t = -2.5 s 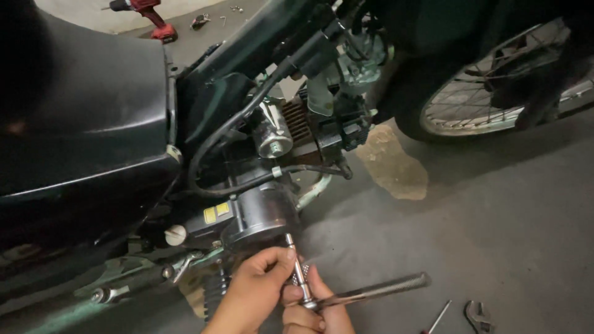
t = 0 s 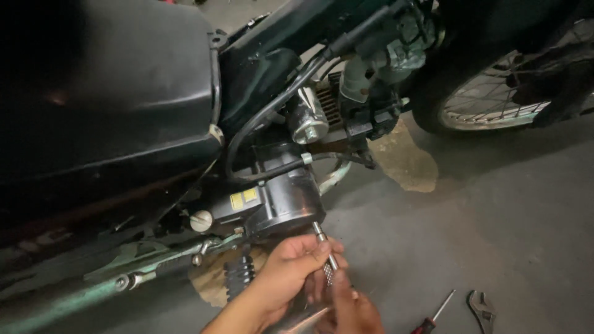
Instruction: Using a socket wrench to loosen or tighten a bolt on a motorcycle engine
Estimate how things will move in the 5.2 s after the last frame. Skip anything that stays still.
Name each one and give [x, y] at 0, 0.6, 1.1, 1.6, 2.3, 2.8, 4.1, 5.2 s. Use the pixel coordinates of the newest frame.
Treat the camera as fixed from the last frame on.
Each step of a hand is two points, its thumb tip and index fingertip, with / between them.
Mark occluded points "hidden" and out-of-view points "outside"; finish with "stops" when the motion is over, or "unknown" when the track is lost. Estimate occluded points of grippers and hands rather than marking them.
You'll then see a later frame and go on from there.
chrome socket wrench with extension: [334, 278] [345, 293] [347, 291] [350, 293] [341, 290] [342, 291] [337, 293] [333, 286]
left hand: [328, 242]/[339, 253] [330, 245]/[335, 259] [332, 244]/[337, 256] [333, 246]/[336, 253] [331, 244]/[337, 251] [330, 247]/[338, 257] [332, 249]/[332, 261] [333, 254]/[339, 254]
right hand: [327, 291]/[332, 243] [329, 273]/[318, 304] [330, 271]/[322, 312] [335, 272]/[329, 288] [343, 261]/[327, 303] [349, 264]/[330, 290] [351, 266]/[330, 308] [344, 269]/[322, 312]

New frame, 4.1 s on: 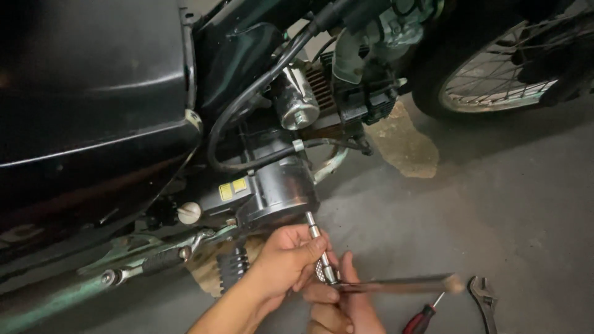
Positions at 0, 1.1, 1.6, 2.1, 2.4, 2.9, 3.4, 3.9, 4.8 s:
chrome socket wrench with extension: [334, 283] [330, 276] [333, 284] [336, 284] [340, 288] [334, 283] [337, 285] [325, 272] [355, 297]
left hand: [328, 238]/[328, 250] [328, 243]/[335, 243] [323, 235]/[332, 239] [324, 236]/[326, 248] [322, 239]/[331, 250] [322, 241]/[332, 246] [323, 243]/[330, 244] [325, 244]/[326, 248] [305, 218]/[305, 219]
right hand: [348, 255]/[327, 298] [341, 258]/[319, 302] [342, 255]/[324, 292] [348, 260]/[332, 289] [318, 269]/[315, 288] [333, 257]/[321, 293] [343, 253]/[333, 290] [329, 262]/[313, 274] [344, 298]/[343, 292]

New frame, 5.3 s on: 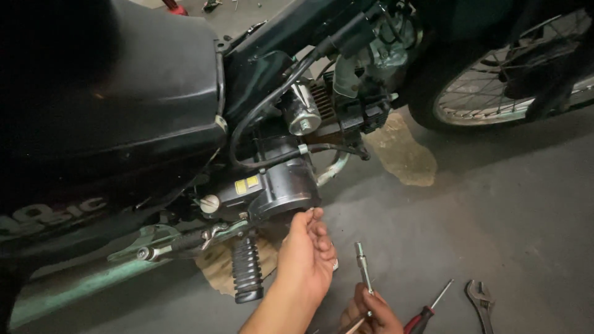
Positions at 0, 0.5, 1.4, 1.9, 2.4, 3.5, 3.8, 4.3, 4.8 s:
chrome socket wrench with extension: [369, 297] [362, 305] [359, 306] [374, 296] [376, 297] [305, 286] [308, 278] [309, 259] [303, 286]
small steel bolt: hidden hidden hidden [314, 218] [305, 297] hidden hidden hidden hidden
left hand: [311, 212]/[319, 212] [318, 209]/[317, 213] [312, 210]/[316, 210] [312, 225]/[318, 229] [302, 308]/[301, 307] [281, 311]/[284, 298] [302, 307]/[307, 294] [294, 305]/[283, 295] [293, 293]/[261, 307]
right hand: [364, 291]/[366, 310] [354, 288]/[356, 308] [354, 284]/[359, 305] [366, 281]/[372, 295] [370, 288]/[376, 298] [299, 267]/[307, 288] [304, 263]/[309, 278] [302, 260]/[310, 283] [297, 261]/[304, 281]

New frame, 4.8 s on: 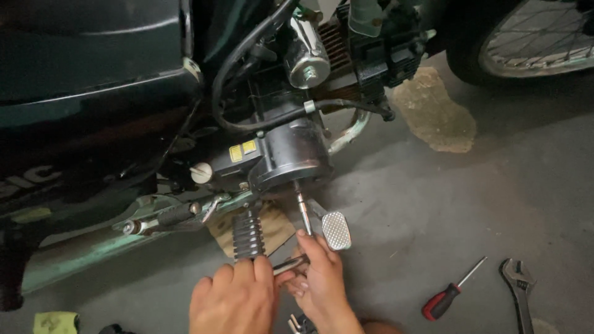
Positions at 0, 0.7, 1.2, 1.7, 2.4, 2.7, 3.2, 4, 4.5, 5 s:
chrome socket wrench with extension: [304, 259] [304, 259] [310, 227] [310, 223] [311, 227] [319, 249] [314, 254] [307, 227] [301, 251] [305, 252]
left hand: [292, 267]/[257, 280] [294, 272]/[256, 282] [312, 276]/[300, 248] [366, 328]/[360, 309] [283, 265]/[281, 260] [260, 283]/[255, 275] [345, 263]/[299, 229] [170, 265]/[208, 258] [184, 259]/[215, 264] [262, 218]/[270, 211]
right hand: [300, 231]/[307, 253] [298, 235]/[304, 249] [293, 235]/[299, 266] [295, 228]/[289, 233] [295, 227]/[310, 250] [300, 228]/[310, 240] [292, 229]/[297, 237] [300, 229]/[303, 245] [295, 227]/[299, 243] [294, 229]/[304, 247]

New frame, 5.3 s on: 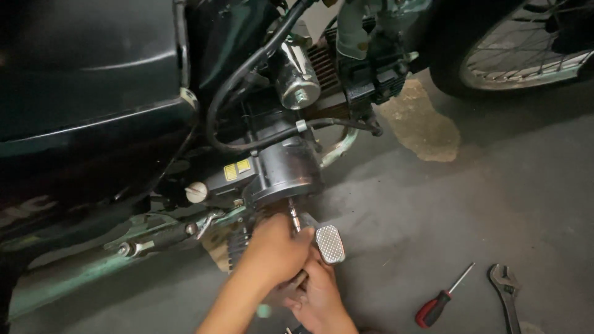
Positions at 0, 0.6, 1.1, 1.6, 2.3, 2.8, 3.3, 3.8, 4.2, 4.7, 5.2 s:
left hand: [306, 229]/[298, 239] [299, 221]/[309, 233] [306, 225]/[312, 240] [304, 227]/[309, 233] [293, 227]/[311, 233] [300, 226]/[312, 232] [297, 233]/[311, 237] [300, 235]/[313, 237] [305, 237]/[312, 246] [307, 236]/[314, 239] [303, 237]/[309, 235]
right hand: [296, 251]/[294, 257] [318, 266]/[312, 284] [321, 261]/[315, 242] [309, 260]/[300, 254] [320, 260]/[309, 263] [321, 257]/[308, 261] [326, 257]/[312, 264] [321, 258]/[309, 260] [322, 260]/[303, 263] [315, 260]/[308, 243] [319, 257]/[300, 266]

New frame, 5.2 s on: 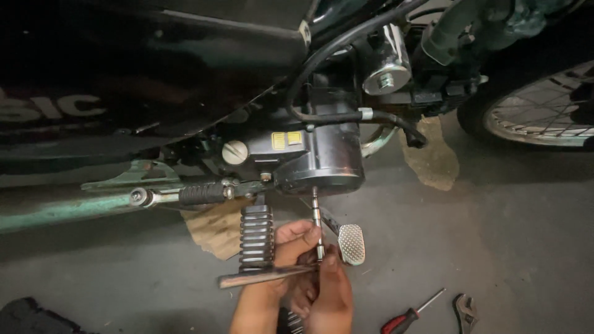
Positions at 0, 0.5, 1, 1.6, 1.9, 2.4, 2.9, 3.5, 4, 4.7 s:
right hand: [332, 258]/[307, 263] [327, 262]/[308, 256] [325, 262]/[307, 268] [333, 260]/[316, 263] [334, 265]/[315, 266] [335, 262]/[312, 264] [329, 265]/[308, 269] [326, 261]/[308, 284] [323, 261]/[306, 283] [328, 259]/[324, 235]

